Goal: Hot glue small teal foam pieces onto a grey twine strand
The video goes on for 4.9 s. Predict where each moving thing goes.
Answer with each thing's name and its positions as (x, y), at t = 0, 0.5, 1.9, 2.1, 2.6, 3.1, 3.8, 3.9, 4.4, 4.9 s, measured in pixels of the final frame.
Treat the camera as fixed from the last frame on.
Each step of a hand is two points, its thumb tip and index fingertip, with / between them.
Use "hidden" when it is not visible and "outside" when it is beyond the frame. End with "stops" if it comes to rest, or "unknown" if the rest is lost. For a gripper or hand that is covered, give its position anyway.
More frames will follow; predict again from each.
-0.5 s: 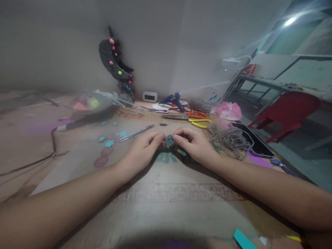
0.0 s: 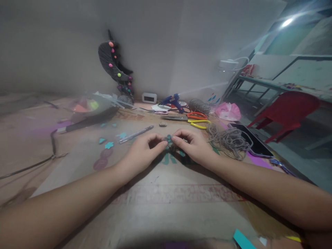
grey twine strand with teal foam pieces: (170, 142) (172, 148) (175, 150) (173, 147) stops
small thread snips: (161, 111) (161, 111) (161, 107) (181, 106) (182, 142) (181, 147) stops
left hand: (167, 143)/(166, 147) (168, 147)/(166, 151) (171, 150)/(169, 153) (171, 148)/(167, 152) (166, 148)/(164, 152) stops
right hand: (172, 137)/(173, 143) (187, 116)/(185, 118) (166, 109)/(164, 109) (182, 104)/(177, 103) (188, 145)/(176, 135) (184, 148)/(176, 142) stops

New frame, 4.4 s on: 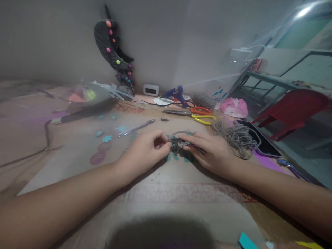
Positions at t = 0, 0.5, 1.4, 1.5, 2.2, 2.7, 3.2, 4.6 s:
grey twine strand with teal foam pieces: (174, 145) (174, 145) (174, 145) (174, 145) (174, 144) (175, 147) (175, 149) (171, 135)
small thread snips: (184, 144) (183, 144) (183, 143) (183, 143) (183, 142) (182, 145) (182, 145) (174, 131)
right hand: (187, 147)/(179, 138) (187, 146)/(179, 139) (187, 146)/(180, 137) (187, 146)/(180, 138) (188, 147)/(180, 136) (187, 146)/(179, 139) (187, 147)/(178, 141) (172, 134)/(172, 138)

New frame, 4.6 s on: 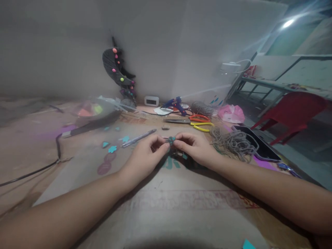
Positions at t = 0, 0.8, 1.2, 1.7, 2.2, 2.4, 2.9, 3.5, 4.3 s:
blue hot glue gun: (175, 104) (175, 104) (175, 104) (175, 104) (174, 103) (174, 105) (195, 98) (201, 142) (202, 140)
left hand: (169, 144)/(166, 149) (169, 143)/(168, 147) (170, 144)/(169, 144) (169, 141)/(166, 143) (170, 143)/(168, 144) (170, 143)/(168, 144) (170, 142)/(167, 144) (168, 142)/(165, 143) (168, 140)/(164, 142)
right hand: (173, 143)/(173, 146) (173, 145)/(172, 147) (173, 144)/(174, 148) (185, 125)/(186, 128) (175, 110)/(177, 106) (171, 112)/(174, 109) (186, 105)/(187, 114) (189, 150)/(193, 150) (191, 147)/(196, 148)

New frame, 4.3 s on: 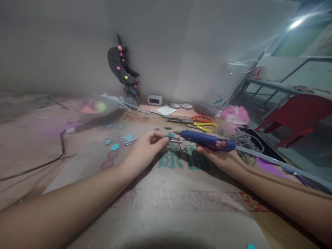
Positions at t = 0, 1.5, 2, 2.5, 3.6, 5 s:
blue hot glue gun: (206, 140) hidden hidden (206, 140) (179, 103) (180, 104)

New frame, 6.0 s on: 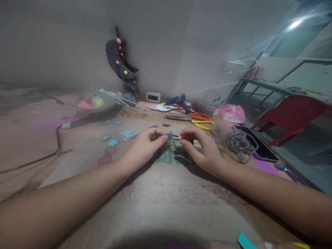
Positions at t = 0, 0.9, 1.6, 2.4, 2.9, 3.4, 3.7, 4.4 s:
small thread snips: (175, 137) (175, 137) (175, 137) (177, 136) (179, 133) (192, 133) (186, 138) (185, 138)
left hand: (171, 136)/(167, 140) (173, 137)/(173, 143) (170, 135)/(173, 141) (172, 139)/(169, 144) (172, 139)/(168, 144) (169, 139)/(164, 143) (170, 140)/(164, 144) (171, 142)/(166, 146)
right hand: (181, 141)/(177, 138) (176, 142)/(176, 146) (178, 139)/(177, 144) (176, 143)/(170, 138) (183, 137)/(177, 134) (196, 138)/(188, 129) (188, 143)/(182, 133) (187, 142)/(180, 134)

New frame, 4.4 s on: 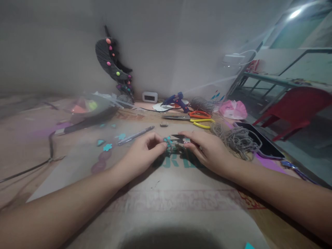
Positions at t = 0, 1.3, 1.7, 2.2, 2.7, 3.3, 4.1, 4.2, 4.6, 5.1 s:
right hand: (184, 144)/(178, 135) (187, 144)/(180, 137) (186, 143)/(180, 137) (186, 144)/(179, 138) (187, 143)/(179, 137) (186, 145)/(179, 135) (188, 140)/(179, 135) (189, 140)/(180, 133) (186, 144)/(179, 136) (189, 138)/(180, 135)

